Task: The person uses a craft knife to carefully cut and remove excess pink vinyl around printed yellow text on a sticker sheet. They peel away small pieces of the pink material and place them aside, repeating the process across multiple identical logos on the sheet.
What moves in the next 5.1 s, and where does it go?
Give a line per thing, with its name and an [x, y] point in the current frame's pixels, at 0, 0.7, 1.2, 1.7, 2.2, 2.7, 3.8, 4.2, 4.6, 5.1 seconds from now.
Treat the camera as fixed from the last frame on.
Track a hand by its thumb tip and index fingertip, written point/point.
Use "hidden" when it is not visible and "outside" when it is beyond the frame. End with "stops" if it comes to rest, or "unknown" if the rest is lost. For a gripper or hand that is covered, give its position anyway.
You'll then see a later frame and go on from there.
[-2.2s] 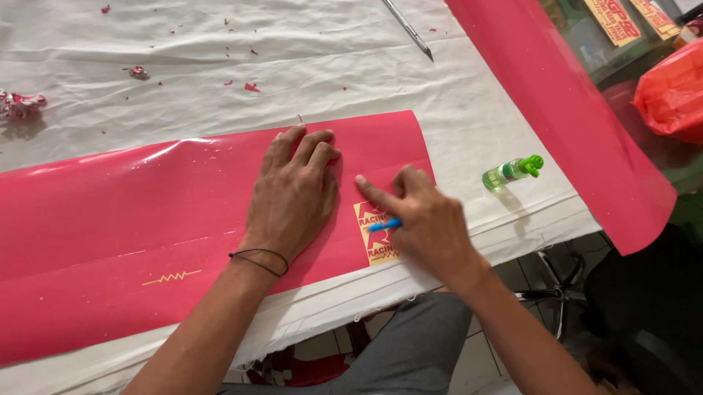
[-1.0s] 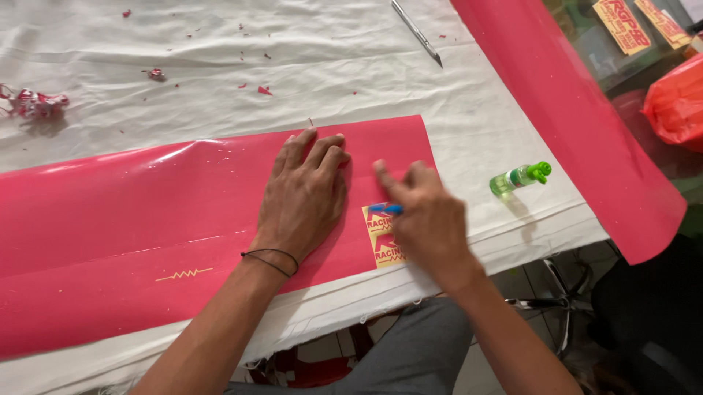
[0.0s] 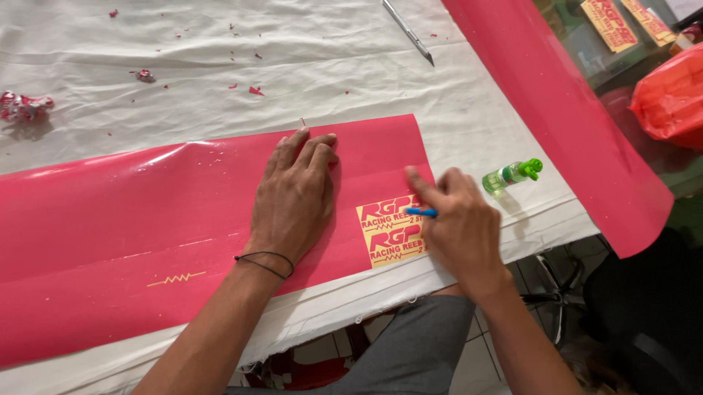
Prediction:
blue craft knife: [426, 213] [398, 200] [429, 187] [426, 182] [372, 188] [430, 186] [437, 208] [566, 274] [500, 217] [487, 194]
left hand: [324, 173]/[331, 164] [328, 175]/[335, 166] [328, 174]/[335, 165] [326, 172]/[333, 165] [329, 176]/[335, 167] [325, 173]/[332, 167] [326, 173]/[333, 167] [323, 175]/[328, 167] [381, 183]/[381, 167] [409, 194]/[410, 171]
right hand: [436, 214]/[406, 175] [413, 198]/[382, 160] [441, 190]/[418, 154] [444, 178]/[420, 148] [391, 183]/[354, 153] [445, 188]/[415, 153] [453, 212]/[428, 177] [575, 243]/[534, 180] [456, 193]/[447, 187] [446, 181]/[441, 182]

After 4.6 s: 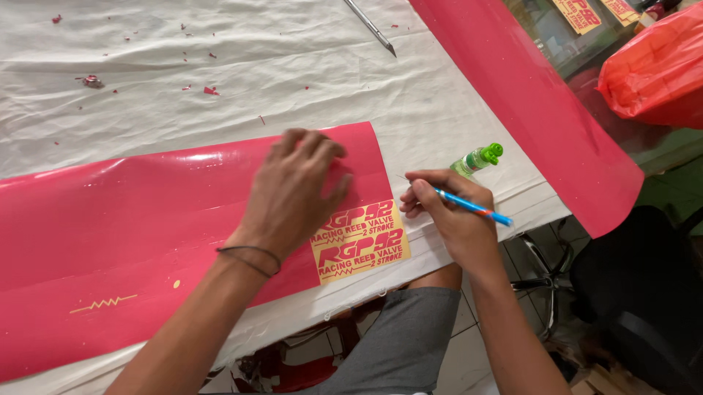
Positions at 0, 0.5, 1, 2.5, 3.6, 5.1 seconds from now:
blue craft knife: [461, 203] [450, 182] [444, 182] [448, 182] [432, 133] [444, 147]
left hand: [344, 177]/[343, 161] [374, 187]/[373, 163] [374, 179]/[373, 168] [375, 181]/[373, 168] [375, 189]/[348, 141] [376, 188]/[354, 141]
right hand: [417, 182]/[409, 176] [409, 170]/[405, 172] [405, 170]/[400, 170] [406, 171]/[404, 169] [391, 132]/[391, 139] [402, 144]/[400, 154]

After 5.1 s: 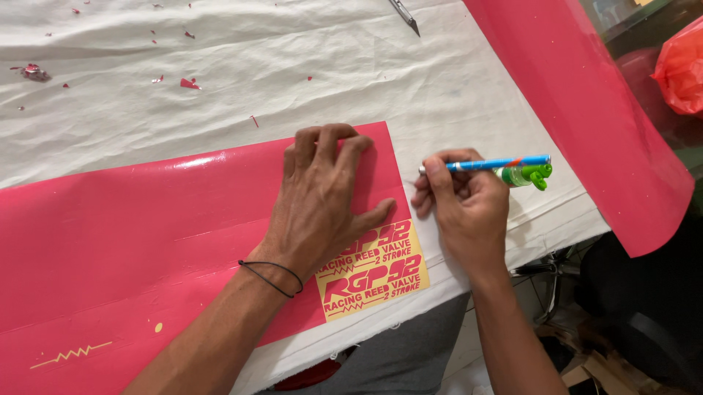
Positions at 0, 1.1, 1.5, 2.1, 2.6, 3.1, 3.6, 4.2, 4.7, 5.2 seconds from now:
blue craft knife: [481, 165] [476, 188] [479, 192] [481, 192] [474, 195] [488, 199] [481, 203] [475, 208] [480, 207] [480, 206]
strip of excess pink vinyl: hidden [399, 192] [402, 199] [400, 208] [399, 209] [396, 213] stops
left hand: [392, 205]/[367, 148] [391, 197]/[390, 185] [392, 196]/[385, 200] [384, 202]/[382, 202] stops
right hand: [428, 158]/[424, 168] [425, 183]/[422, 189] [425, 188]/[422, 193] [428, 187]/[428, 196] [421, 192]/[419, 201] [435, 190]/[433, 199] [428, 195]/[426, 202] [421, 202]/[417, 207] [425, 200]/[424, 207] [426, 199]/[426, 205]

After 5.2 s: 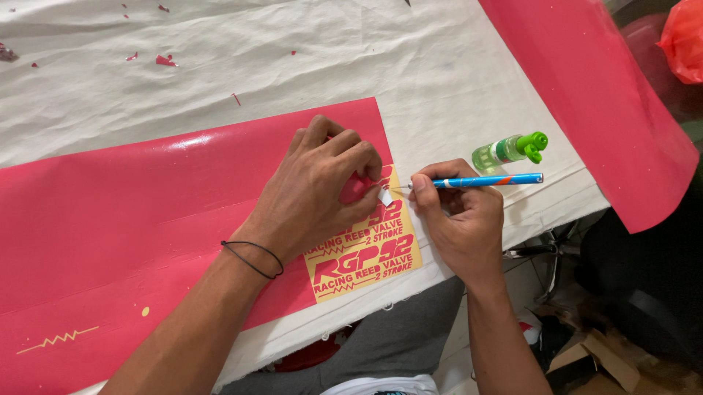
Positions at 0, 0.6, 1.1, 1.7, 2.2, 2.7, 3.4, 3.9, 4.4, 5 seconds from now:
strip of excess pink vinyl: [384, 195] [384, 196] [381, 196] [380, 197] [378, 196] [380, 193] [378, 190] [377, 192] [372, 190] [370, 193]
left hand: [378, 187]/[368, 183] [381, 185]/[368, 183] [375, 184]/[369, 183] [374, 184]/[368, 183] [376, 191]/[370, 183] [377, 180]/[379, 170] [374, 189]/[382, 160] [369, 187]/[377, 163] [369, 188]/[368, 182] [368, 192]/[359, 191]
right hand: [417, 176]/[418, 183] [411, 180]/[412, 187] [413, 179]/[413, 185] [416, 181]/[415, 190] [415, 181]/[415, 190] [415, 183]/[413, 190] [412, 183]/[412, 190] [412, 185]/[412, 191] [415, 177]/[414, 176] [412, 168]/[410, 168]

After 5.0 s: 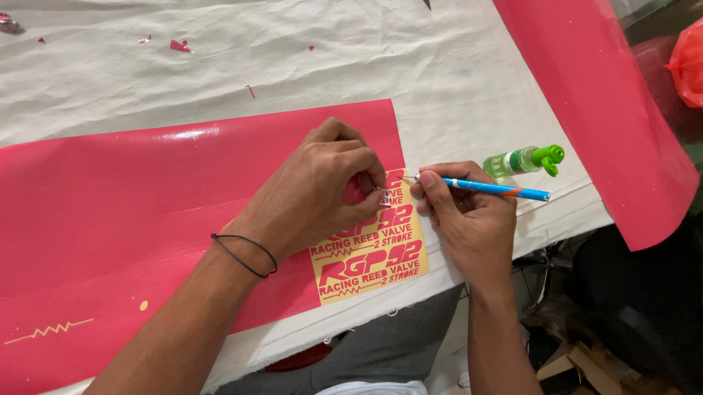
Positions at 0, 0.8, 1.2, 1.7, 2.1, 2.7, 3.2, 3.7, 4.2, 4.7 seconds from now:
blue craft knife: [480, 188] [481, 186] [484, 186] [481, 186] [476, 195] [479, 201] [476, 202] [474, 202] [477, 205] [469, 209]
left hand: [382, 194]/[373, 192] [380, 194]/[371, 193] [380, 195]/[372, 192] [380, 196]/[373, 191] [381, 199]/[373, 192] [387, 201]/[375, 196] [377, 205]/[373, 193] [372, 202]/[372, 195] [367, 205]/[366, 193] [364, 207]/[363, 190]
right hand: [427, 173]/[424, 173] [427, 171]/[424, 172] [431, 169]/[430, 173] [427, 174]/[425, 171] [419, 183]/[416, 180] [421, 193]/[422, 195] [419, 192]/[418, 193] [417, 191]/[418, 193] [419, 193]/[419, 195] [412, 201]/[412, 205]

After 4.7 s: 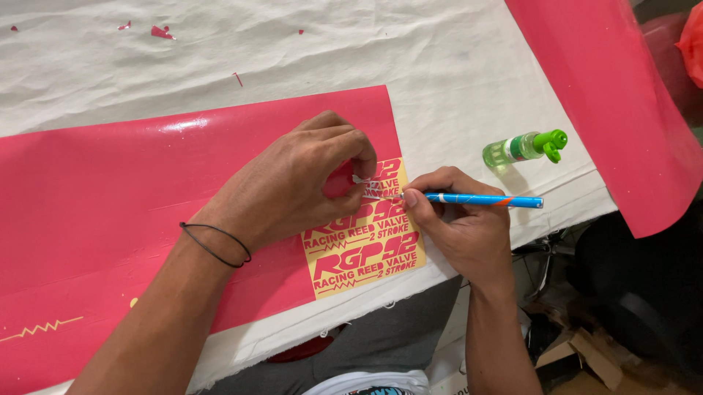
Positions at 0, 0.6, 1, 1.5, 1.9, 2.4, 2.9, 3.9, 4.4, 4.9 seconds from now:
strip of excess pink vinyl: [365, 184] [362, 186] [360, 186] [358, 187] [356, 186] [358, 189] [355, 189] [353, 187] [353, 188] [347, 193]
left hand: [359, 199]/[358, 182] [345, 195]/[353, 180] [351, 200]/[349, 183] [347, 200]/[348, 184] [341, 191]/[346, 183] [354, 189]/[349, 185] [348, 198]/[350, 183] [384, 208]/[352, 188] [349, 197]/[341, 189] [348, 197]/[340, 194]
right hand: [409, 191]/[409, 195] [411, 185]/[408, 186] [406, 190]/[404, 190] [407, 189]/[405, 191] [408, 188]/[406, 189] [412, 178]/[407, 180] [408, 185]/[406, 188] [401, 189]/[399, 190] [406, 189]/[403, 188] [398, 196]/[397, 198]

